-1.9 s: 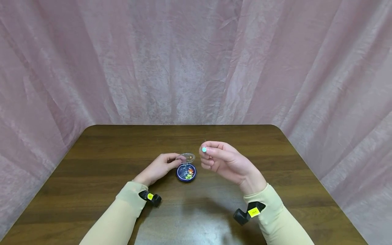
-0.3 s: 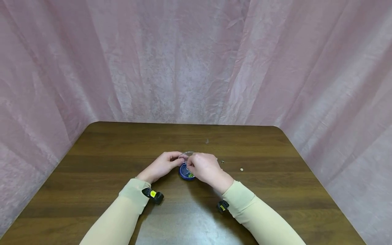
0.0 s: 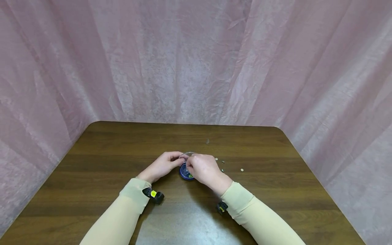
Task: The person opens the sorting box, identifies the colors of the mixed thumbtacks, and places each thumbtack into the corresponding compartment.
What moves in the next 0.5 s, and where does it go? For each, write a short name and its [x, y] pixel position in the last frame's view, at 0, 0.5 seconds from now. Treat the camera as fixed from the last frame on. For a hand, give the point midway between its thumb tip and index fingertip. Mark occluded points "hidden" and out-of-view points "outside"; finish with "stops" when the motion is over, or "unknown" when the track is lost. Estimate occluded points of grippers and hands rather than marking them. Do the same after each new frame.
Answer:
right hand: [187, 167] [211, 155]

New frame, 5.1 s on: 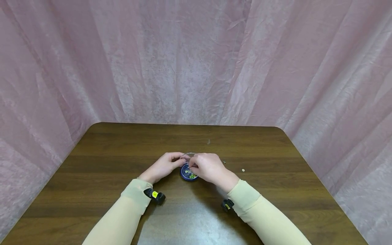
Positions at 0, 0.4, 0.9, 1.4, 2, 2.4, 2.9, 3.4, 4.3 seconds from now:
pale mint thumbtack: [224, 162] [224, 162] [224, 162] [224, 163] [224, 164] [224, 163] [224, 164] [215, 158] [211, 155]
right hand: [191, 167] [208, 161] [223, 159] [224, 161] [224, 161] [225, 160] [224, 162] [215, 158] [210, 156]

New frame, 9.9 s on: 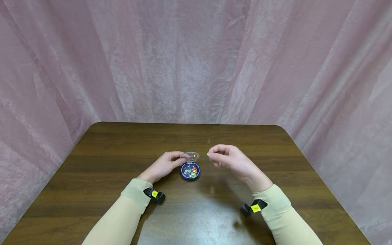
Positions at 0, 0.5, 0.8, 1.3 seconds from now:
pale mint thumbtack: [208, 154] [216, 149] [218, 150] [205, 151]
right hand: [207, 156] [216, 152] [218, 153] [207, 152]

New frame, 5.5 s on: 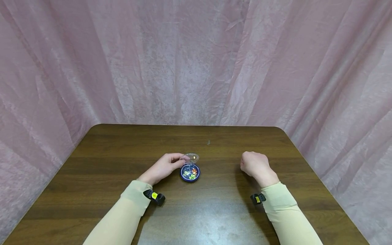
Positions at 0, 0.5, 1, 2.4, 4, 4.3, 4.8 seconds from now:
pale mint thumbtack: hidden [226, 162] [213, 160] [217, 149] hidden hidden hidden
right hand: [245, 166] [227, 161] [213, 161] [215, 153] [192, 167] [196, 162] [193, 167]

